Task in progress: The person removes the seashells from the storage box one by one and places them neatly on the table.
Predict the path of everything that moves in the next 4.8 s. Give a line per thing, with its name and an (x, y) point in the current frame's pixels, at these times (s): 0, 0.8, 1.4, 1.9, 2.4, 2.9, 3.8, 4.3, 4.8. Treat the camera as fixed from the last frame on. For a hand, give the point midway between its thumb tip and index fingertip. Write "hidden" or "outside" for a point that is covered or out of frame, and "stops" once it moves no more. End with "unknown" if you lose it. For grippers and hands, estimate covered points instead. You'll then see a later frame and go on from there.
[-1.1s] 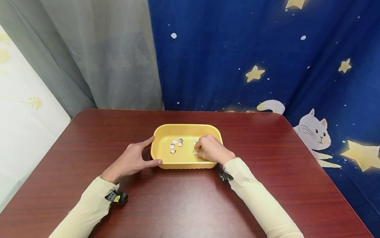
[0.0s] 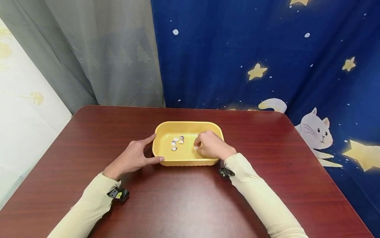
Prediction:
small white seashell: (195, 147) (188, 157) (180, 167) (173, 174) (165, 180) stops
right hand: (193, 148) (184, 158) (176, 169) (167, 177) (163, 181) (161, 182) (163, 176) (185, 155) (198, 150)

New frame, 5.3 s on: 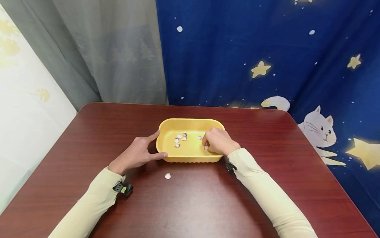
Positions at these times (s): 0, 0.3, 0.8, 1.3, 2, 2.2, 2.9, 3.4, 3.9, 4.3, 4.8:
small pale gray seashell: (206, 147) (206, 148) (205, 147) (205, 145) (201, 147) (199, 148) (194, 155) (188, 162) (181, 173) (177, 176) (175, 175)
right hand: (205, 149) (206, 149) (205, 147) (201, 145) (197, 147) (195, 148) (190, 156) (184, 164) (176, 175) (174, 178) (172, 176)

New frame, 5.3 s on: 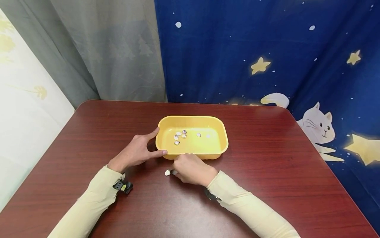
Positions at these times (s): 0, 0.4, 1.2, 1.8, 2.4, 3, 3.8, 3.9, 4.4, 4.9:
small pinkish-white seashell: (199, 135) (199, 135) (199, 135) (199, 135) (199, 135) (199, 136) (195, 140) (195, 141) (190, 149) (187, 156)
right hand: (171, 174) (173, 169) (187, 142) (196, 136) (195, 136) (195, 136) (192, 141) (191, 142) (187, 150) (183, 156)

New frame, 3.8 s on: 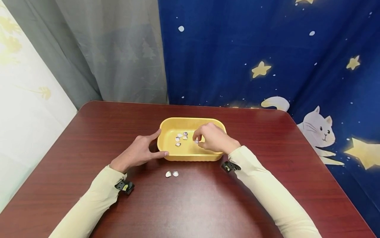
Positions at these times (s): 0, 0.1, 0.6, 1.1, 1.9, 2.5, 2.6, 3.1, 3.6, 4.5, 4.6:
small pinkish-white seashell: (197, 141) (196, 143) (192, 151) (189, 157) (185, 168) (183, 172) stops
right hand: (193, 143) (192, 144) (188, 151) (184, 158) (181, 170) (180, 174) (180, 174) (180, 176) (179, 176) (189, 156) (190, 150)

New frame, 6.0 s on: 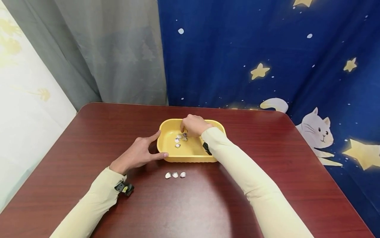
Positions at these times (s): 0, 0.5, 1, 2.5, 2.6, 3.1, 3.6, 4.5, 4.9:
small purple seashell: (185, 135) (185, 135) (185, 136) (192, 137) (192, 138) (194, 144) (193, 155) (190, 171) (190, 174)
right hand: (181, 133) (182, 134) (181, 136) (187, 137) (187, 139) (189, 144) (189, 155) (186, 171) (187, 174)

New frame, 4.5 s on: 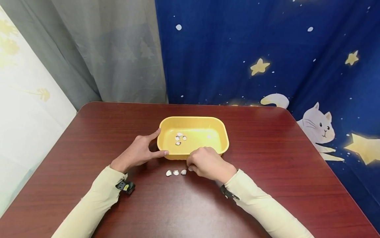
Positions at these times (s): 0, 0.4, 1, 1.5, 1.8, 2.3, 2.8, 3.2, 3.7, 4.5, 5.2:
small cream seashell: (185, 138) (185, 138) (185, 138) (185, 138) (185, 138) (185, 138) (185, 138) (185, 138) (185, 138) (185, 138) (192, 133)
right hand: (186, 169) (187, 171) (188, 172) (188, 169) (189, 160) (183, 141) (180, 135) (182, 137) (182, 139) (183, 138) (189, 134)

